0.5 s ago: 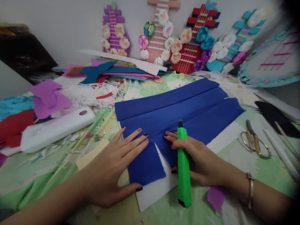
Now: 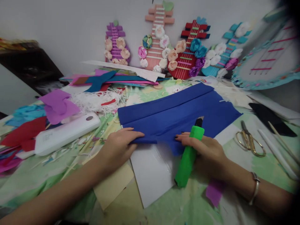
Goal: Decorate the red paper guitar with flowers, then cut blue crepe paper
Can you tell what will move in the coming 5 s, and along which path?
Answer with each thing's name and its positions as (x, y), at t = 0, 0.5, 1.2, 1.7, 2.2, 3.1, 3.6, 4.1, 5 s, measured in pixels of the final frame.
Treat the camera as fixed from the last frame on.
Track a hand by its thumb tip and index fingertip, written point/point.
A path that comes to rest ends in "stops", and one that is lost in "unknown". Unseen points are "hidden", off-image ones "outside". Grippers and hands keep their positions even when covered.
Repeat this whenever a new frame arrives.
green utility knife: (189, 155) (175, 114) (176, 106) (187, 138) (161, 131) (162, 131) stops
blue crepe paper sheet: (177, 117) (183, 111) (180, 111) (177, 109) (177, 110) (175, 113) stops
left hand: (134, 140)/(144, 137) (140, 133)/(143, 126) (141, 130)/(142, 126) (140, 130)/(142, 126) (146, 135)/(146, 130) (146, 136)/(144, 138) (147, 136)/(147, 138) (148, 136)/(150, 138) (148, 136)/(153, 136)
right hand: (189, 149)/(179, 143) (178, 115)/(171, 109) (170, 112)/(170, 102) (166, 126)/(166, 125) (163, 130)/(157, 124) (158, 132)/(157, 123) (158, 132)/(156, 124) stops

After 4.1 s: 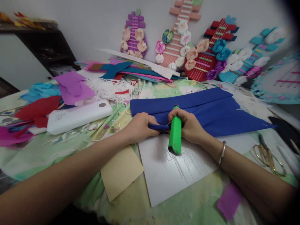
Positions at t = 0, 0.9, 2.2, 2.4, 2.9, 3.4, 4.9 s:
green utility knife: (175, 131) (176, 132) (190, 135) (207, 148) (209, 151) (207, 152) (205, 153)
blue crepe paper sheet: (193, 112) (191, 113) (193, 111) (193, 116) (196, 118) (197, 118) (199, 119)
left hand: (160, 132)/(162, 135) (160, 133)/(165, 134) (158, 128)/(159, 128) (156, 130)/(157, 127) (148, 127)/(148, 122) (148, 122)/(149, 124) (156, 132)/(156, 124)
right hand: (170, 132)/(170, 122) (170, 131)/(171, 123) (189, 137)/(185, 128) (209, 145)/(199, 139) (209, 145)/(202, 138) (208, 146)/(201, 139) (205, 147)/(198, 140)

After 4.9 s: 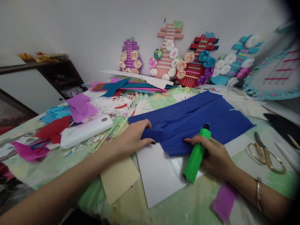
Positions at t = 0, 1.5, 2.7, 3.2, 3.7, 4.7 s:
green utility knife: (197, 154) (197, 155) (205, 158) (206, 157) (202, 161) (204, 171)
left hand: (152, 139)/(151, 132) (148, 133)/(154, 134) (148, 124)/(145, 118) (150, 116)/(145, 116) (146, 111)/(142, 112) (150, 132)/(149, 133)
right hand: (198, 149)/(189, 143) (199, 149)/(190, 143) (204, 154)/(195, 145) (206, 149)/(196, 142) (202, 152)/(192, 145) (200, 161)/(191, 155)

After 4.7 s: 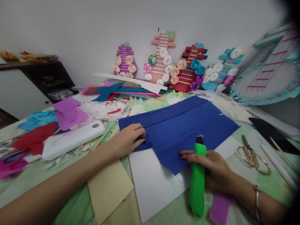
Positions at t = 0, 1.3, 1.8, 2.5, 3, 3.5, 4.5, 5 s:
green utility knife: (198, 178) (198, 178) (198, 179) (199, 181) (199, 181) (201, 188) (205, 156) (207, 156)
left hand: (144, 138)/(143, 139) (142, 144)/(142, 141) (142, 142)/(144, 144) (135, 125)/(135, 127) (134, 126)/(134, 128) (140, 131)/(146, 132) outside outside/(157, 195)
right hand: (194, 166)/(186, 161) (192, 169)/(186, 162) (193, 170)/(185, 162) (193, 171)/(185, 163) (193, 172)/(184, 163) (192, 177)/(185, 170) (194, 151)/(197, 141) (194, 151)/(197, 141)

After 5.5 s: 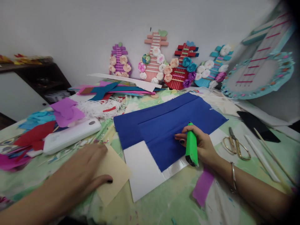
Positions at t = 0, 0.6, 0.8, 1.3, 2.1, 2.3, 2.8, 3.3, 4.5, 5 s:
green utility knife: (191, 145) (193, 149) (191, 157) (179, 144) (177, 148) stops
pale yellow card template: (112, 173) (131, 162) (156, 148) (161, 145) (158, 149) stops
left hand: (110, 176)/(111, 155) (128, 141)/(127, 137) (152, 134)/(151, 130) (142, 142)/(145, 137) (139, 135)/(146, 140) (140, 137)/(147, 142) stops
right hand: (181, 144)/(183, 133) (180, 142)/(186, 136) (175, 148)/(182, 140) (177, 143)/(175, 135) (179, 149)/(173, 140) (179, 149)/(172, 140) (178, 149)/(172, 141) (176, 149)/(173, 142) stops

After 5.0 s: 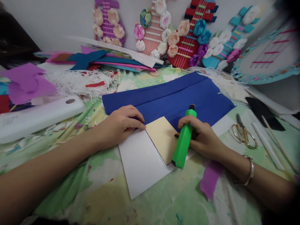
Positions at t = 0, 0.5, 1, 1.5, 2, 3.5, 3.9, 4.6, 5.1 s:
green utility knife: (184, 137) (184, 137) (184, 137) (184, 138) (183, 138) (218, 126) (242, 122) (209, 126) (205, 129)
pale yellow card template: (163, 139) (163, 139) (163, 139) (163, 139) (163, 139) (173, 142) stops
left hand: (139, 123)/(146, 130) (138, 123)/(146, 130) (138, 123)/(146, 130) (138, 123)/(146, 130) (144, 131)/(152, 136) (174, 158)/(177, 136) (174, 160)/(178, 136) (171, 156)/(178, 135) (173, 157)/(177, 136)
right hand: (179, 137)/(179, 131) (181, 137)/(179, 131) (179, 137)/(179, 131) (179, 136)/(179, 130) (180, 137)/(178, 131) (200, 120)/(199, 115) (219, 111)/(201, 109) (185, 123)/(185, 114) (182, 126)/(180, 116)

